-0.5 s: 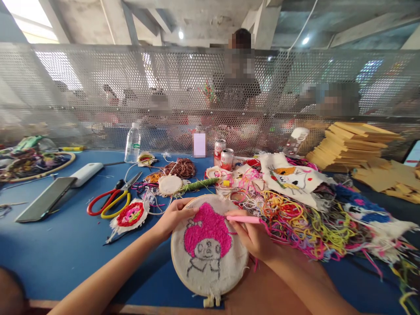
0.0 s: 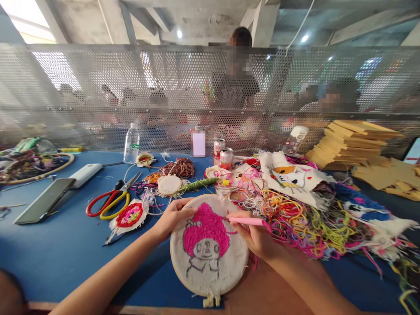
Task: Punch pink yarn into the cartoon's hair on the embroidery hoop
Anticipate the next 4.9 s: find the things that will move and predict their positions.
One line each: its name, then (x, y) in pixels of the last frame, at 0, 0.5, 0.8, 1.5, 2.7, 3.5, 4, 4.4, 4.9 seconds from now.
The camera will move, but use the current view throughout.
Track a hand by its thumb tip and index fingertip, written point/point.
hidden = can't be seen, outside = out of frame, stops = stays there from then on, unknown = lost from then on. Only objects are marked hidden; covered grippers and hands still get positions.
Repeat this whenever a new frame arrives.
embroidery hoop with pink cartoon: (209, 246) (210, 246) (210, 246) (208, 241) (208, 243) (209, 246) (209, 241) (207, 232) (208, 234)
pink punch needle: (247, 220) (247, 221) (256, 189) (226, 192) (226, 192) hidden hidden hidden hidden
pink yarn strand: (256, 261) (255, 260) (256, 245) (258, 273) stops
left hand: (200, 210)/(205, 201) (200, 210)/(205, 200) (197, 208)/(203, 201) (197, 210)/(197, 194) (197, 208)/(196, 194) (201, 224)/(205, 206) (197, 204)/(202, 202) (193, 200)/(198, 197) (194, 200)/(201, 196)
right hand: (235, 226)/(227, 218) (235, 226)/(229, 221) (250, 203)/(245, 200) (227, 212)/(227, 203) unknown

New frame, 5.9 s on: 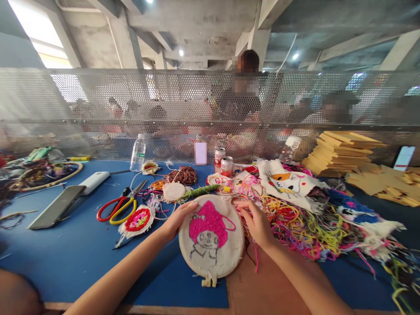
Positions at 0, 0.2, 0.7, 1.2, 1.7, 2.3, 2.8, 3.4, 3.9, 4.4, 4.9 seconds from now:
embroidery hoop with pink cartoon: (211, 236) (211, 237) (211, 237) (211, 237) (211, 238) (215, 243) (214, 243) (215, 243) (217, 241) (202, 246) (202, 246)
left hand: (200, 204)/(206, 204) (200, 205)/(204, 206) (201, 205)/(204, 207) (200, 206)/(204, 207) (200, 207)/(202, 208) (201, 209)/(207, 207) (197, 200)/(204, 206) (197, 202)/(198, 207) (197, 201)/(201, 208) (193, 204)/(190, 204) (190, 216)/(196, 205)
right hand: (240, 208)/(237, 210) (242, 205)/(242, 207) (256, 195)/(264, 196) (257, 199)/(256, 198) (255, 198)/(253, 198) (240, 208)/(233, 199) (231, 216)/(227, 205) (232, 214)/(228, 206) (233, 212)/(229, 203) (251, 210)/(245, 208) (275, 240)/(269, 236)

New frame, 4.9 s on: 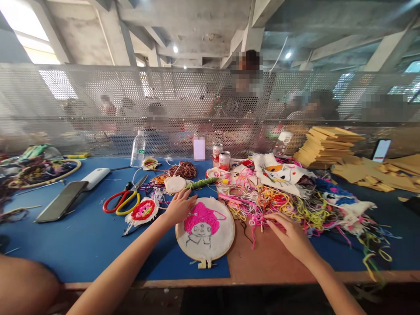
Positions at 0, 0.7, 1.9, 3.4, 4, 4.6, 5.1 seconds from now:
pink yarn strand: (253, 234) (254, 231) (254, 227) (248, 211) (215, 173) (221, 207) (222, 204)
thin white needle threader: hidden hidden hidden (263, 220) (289, 216) (221, 244) (220, 218)
left hand: (192, 206)/(197, 196) (188, 206)/(197, 196) (187, 206)/(197, 194) (231, 207)/(227, 210) (183, 159)/(184, 158) (220, 200)/(229, 204) (219, 201)/(222, 207)
right hand: (269, 222)/(264, 219) (260, 214)/(263, 220) (254, 224)/(257, 230) (270, 214)/(265, 216) (290, 175)/(284, 174) (217, 212)/(216, 216) (220, 205)/(220, 215)

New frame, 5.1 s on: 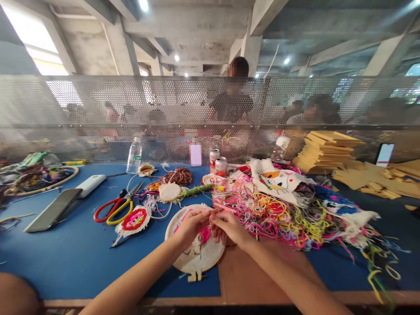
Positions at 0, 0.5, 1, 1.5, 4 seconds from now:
pink yarn strand: (211, 215) (211, 210) (204, 212) (208, 198) (190, 200)
thin white needle threader: (211, 229) (213, 214) (200, 239) hidden hidden
left hand: (210, 211)/(214, 217) (197, 199)/(200, 200) (198, 201)/(200, 202) (179, 189)/(179, 186) (177, 189)/(178, 187)
right hand: (211, 216)/(212, 226) (216, 215)/(220, 222) (214, 221)/(209, 220) (239, 209)/(245, 215) (194, 214)/(194, 218)

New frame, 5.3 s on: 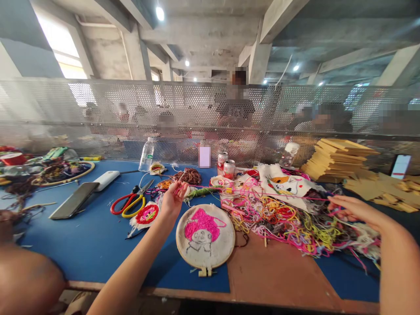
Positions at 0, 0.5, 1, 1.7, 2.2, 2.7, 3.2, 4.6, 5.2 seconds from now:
pink yarn strand: (253, 192) (259, 196) (253, 190) (173, 193) (220, 213) (218, 208) (221, 215) (226, 221) (227, 221)
thin white needle threader: hidden hidden hidden hidden (209, 264) (209, 253) (210, 245) (210, 252) (211, 249)
left hand: (178, 184)/(179, 182) (165, 178)/(167, 177) (181, 184)/(183, 182) (157, 175)/(159, 172) (217, 207)/(220, 207) (207, 186)/(205, 189) (217, 215)/(225, 216) (223, 221)/(224, 225) (223, 217)/(224, 222)
right hand: (326, 197)/(330, 205) (358, 201)/(361, 208) unknown

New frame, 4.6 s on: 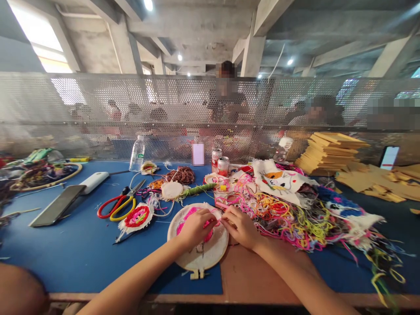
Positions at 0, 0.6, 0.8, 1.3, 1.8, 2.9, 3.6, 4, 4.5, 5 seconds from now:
pink yarn strand: (219, 220) (219, 221) (219, 220) (220, 220) (219, 220) (219, 219) (214, 186) (210, 184) (205, 192) (216, 182)
left hand: (216, 221)/(217, 225) (215, 218)/(216, 222) (213, 215)/(214, 218) (214, 222)/(216, 225) (213, 222)/(214, 227) (212, 220)/(214, 224) (215, 176)/(216, 178) (208, 153)/(210, 151) (201, 147)/(201, 146) (204, 153)/(206, 153)
right hand: (222, 221)/(220, 223) (222, 220)/(222, 225) (220, 224)/(220, 229) (223, 218)/(222, 224) (222, 220)/(226, 227) (222, 219)/(226, 226) (218, 199)/(213, 193) (209, 205)/(204, 194) (207, 219)/(203, 215) (229, 205)/(229, 208)

